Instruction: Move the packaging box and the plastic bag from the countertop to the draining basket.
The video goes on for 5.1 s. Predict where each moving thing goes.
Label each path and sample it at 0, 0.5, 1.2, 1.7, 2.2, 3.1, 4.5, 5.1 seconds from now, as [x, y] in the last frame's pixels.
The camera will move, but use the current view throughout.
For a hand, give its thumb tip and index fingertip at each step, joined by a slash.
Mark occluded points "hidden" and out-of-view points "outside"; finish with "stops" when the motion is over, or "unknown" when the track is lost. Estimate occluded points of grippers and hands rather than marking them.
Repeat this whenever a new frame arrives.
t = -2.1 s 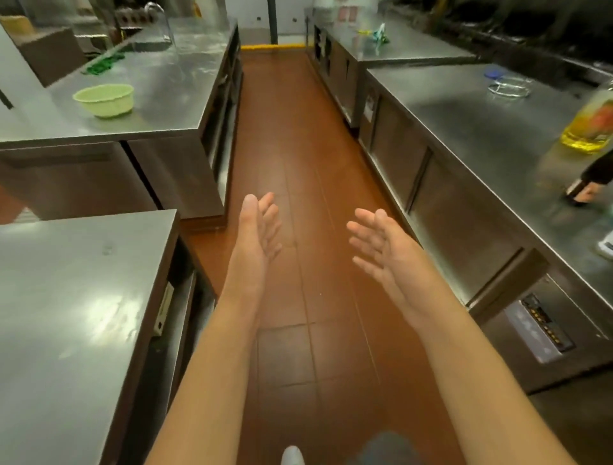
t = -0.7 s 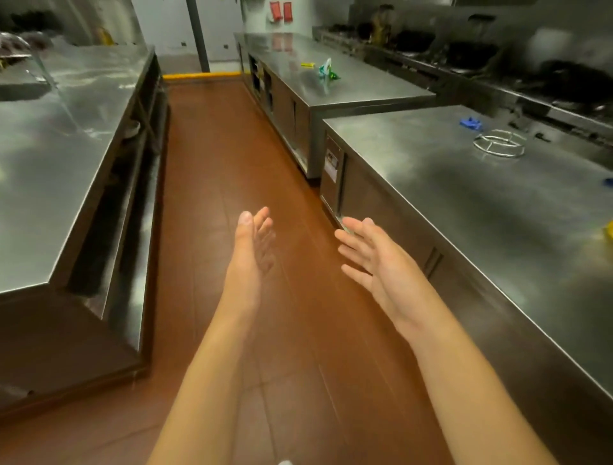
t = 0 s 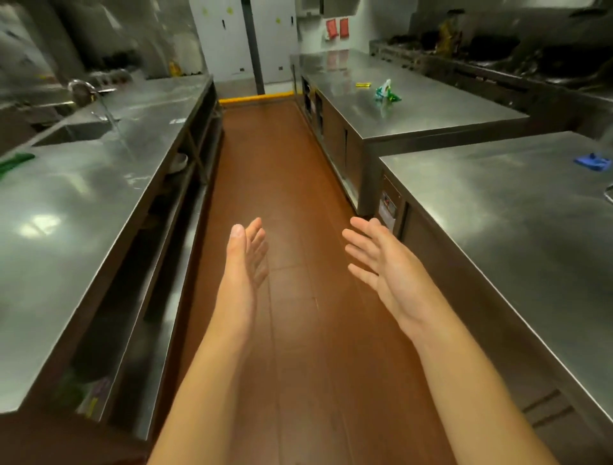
left hand: [239, 225]/[261, 212] [257, 159]/[267, 163] [292, 97]/[302, 102] [286, 72]/[291, 77] [275, 73]/[280, 79] [275, 45]/[278, 49] [313, 42]/[319, 47] [331, 40]/[336, 45]
right hand: [368, 218]/[350, 213] [328, 165]/[319, 170] [331, 101]/[328, 103] [326, 74]/[319, 78] [303, 73]/[301, 78] [299, 48]/[296, 53] [332, 49]/[332, 51] [348, 46]/[348, 48]

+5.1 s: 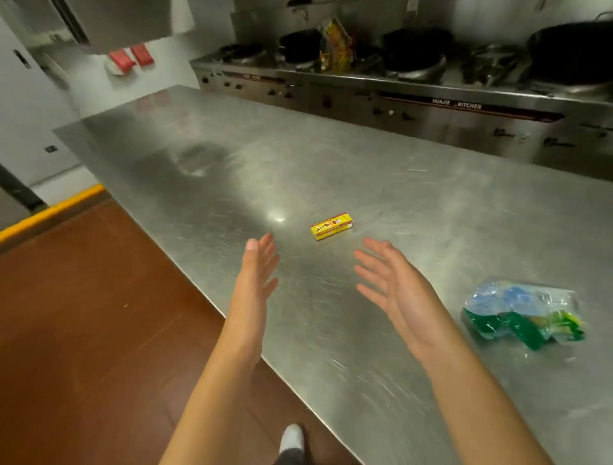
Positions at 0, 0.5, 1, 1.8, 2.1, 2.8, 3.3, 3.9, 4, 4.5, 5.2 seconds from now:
yellow packaging box: [331, 226] [331, 226] [334, 223] [361, 210] [375, 227] [424, 251] [410, 252] [409, 253] [413, 262] [597, 429] hidden
green and clear plastic bag: [523, 314] [523, 314] [523, 314] [523, 314] [523, 314] [507, 314] [481, 314] [464, 346] [479, 363] outside hidden
left hand: [252, 242]/[273, 231] [291, 181]/[309, 186] [323, 226]/[322, 214] [349, 217]/[344, 199] [364, 240]/[357, 219] [419, 271]/[410, 245] [403, 271]/[396, 246] [384, 268]/[388, 242] [386, 275]/[391, 249] [517, 456]/[554, 413] unknown
right hand: [380, 243]/[361, 237] [355, 196]/[351, 191] [349, 212]/[348, 210] [392, 234]/[391, 230] [429, 248]/[427, 244] [509, 285]/[529, 264] [525, 302]/[515, 294] [481, 344]/[472, 355] [493, 365]/[481, 366] outside unknown

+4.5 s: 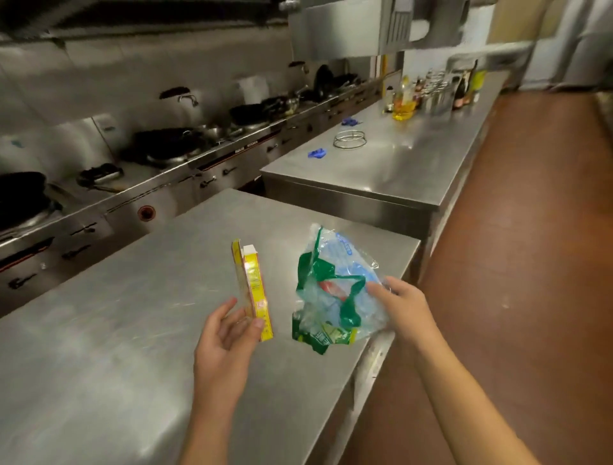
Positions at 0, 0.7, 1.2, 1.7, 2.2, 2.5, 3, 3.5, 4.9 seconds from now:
yellow packaging box: [253, 290] [494, 232] outside outside outside outside outside outside outside
green and clear plastic bag: [337, 290] [555, 259] outside outside outside outside outside outside outside
left hand: [260, 322]/[241, 299] [513, 255]/[483, 234] outside outside outside outside outside outside outside
right hand: [366, 284]/[365, 296] outside outside outside outside outside outside outside outside

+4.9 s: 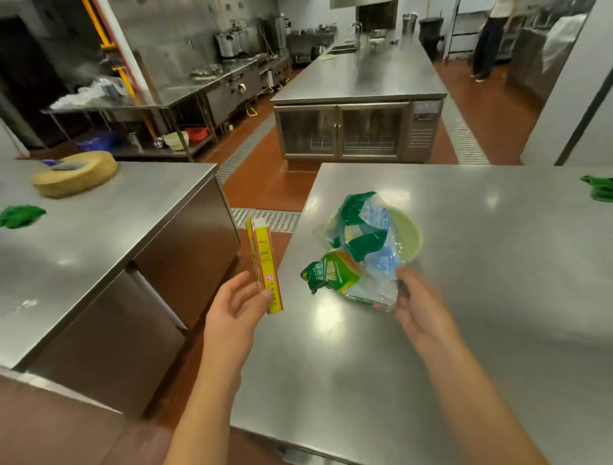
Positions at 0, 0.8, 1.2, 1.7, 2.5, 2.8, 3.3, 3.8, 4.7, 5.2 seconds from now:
yellow packaging box: [264, 266] [222, 211] [214, 197] [212, 187] [281, 193] [316, 187] [336, 187] [358, 211] [369, 225] [369, 226]
green and clear plastic bag: [356, 251] [318, 222] [308, 215] [286, 222] [338, 243] [356, 224] [368, 228] [362, 242] [369, 229] [360, 232]
left hand: [269, 291]/[253, 272] [209, 232]/[213, 213] [194, 213]/[208, 197] [194, 199]/[202, 184] [263, 206]/[271, 190] [298, 195]/[307, 184] [321, 189]/[330, 181] [339, 214]/[351, 204] [350, 216]/[369, 211] [340, 197]/[347, 198]
right hand: [391, 269]/[382, 265] [323, 242]/[319, 239] [294, 234]/[293, 232] [258, 239]/[264, 237] [316, 257]/[321, 257] [338, 230]/[344, 234] [358, 228]/[368, 238] [359, 243]/[371, 254] [343, 235]/[359, 238] [334, 235]/[349, 239]

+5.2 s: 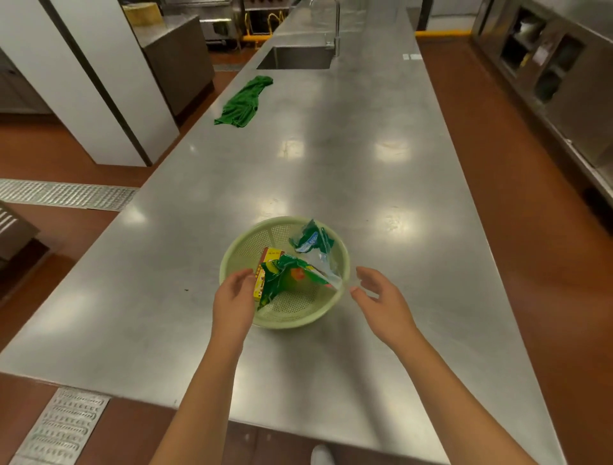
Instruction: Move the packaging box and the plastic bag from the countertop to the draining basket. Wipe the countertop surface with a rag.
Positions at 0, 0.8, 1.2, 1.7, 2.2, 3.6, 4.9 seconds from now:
left hand: [251, 276]/[255, 268] outside outside outside unknown
right hand: [350, 282]/[352, 266] outside outside unknown

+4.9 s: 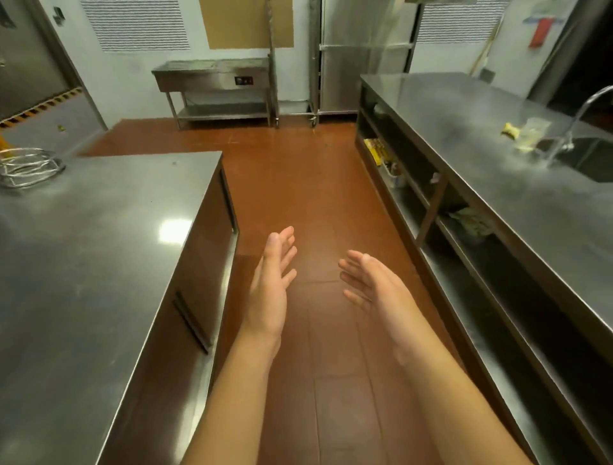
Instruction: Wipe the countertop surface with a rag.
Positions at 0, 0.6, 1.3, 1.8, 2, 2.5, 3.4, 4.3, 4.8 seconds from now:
left hand: [274, 235]/[293, 223] [274, 119]/[281, 124] [250, 95]/[257, 99] [247, 75]/[252, 81] [247, 57]/[250, 64] [240, 59]/[242, 66] [185, 53]/[186, 59] [117, 60]/[113, 65] [62, 54]/[57, 59]
right hand: [360, 253]/[348, 246] [333, 139]/[324, 141] [289, 108]/[285, 109] [284, 87]/[280, 88] [282, 66]/[276, 68] [268, 68]/[263, 72] [211, 56]/[208, 62] [134, 65]/[129, 69] [84, 57]/[78, 64]

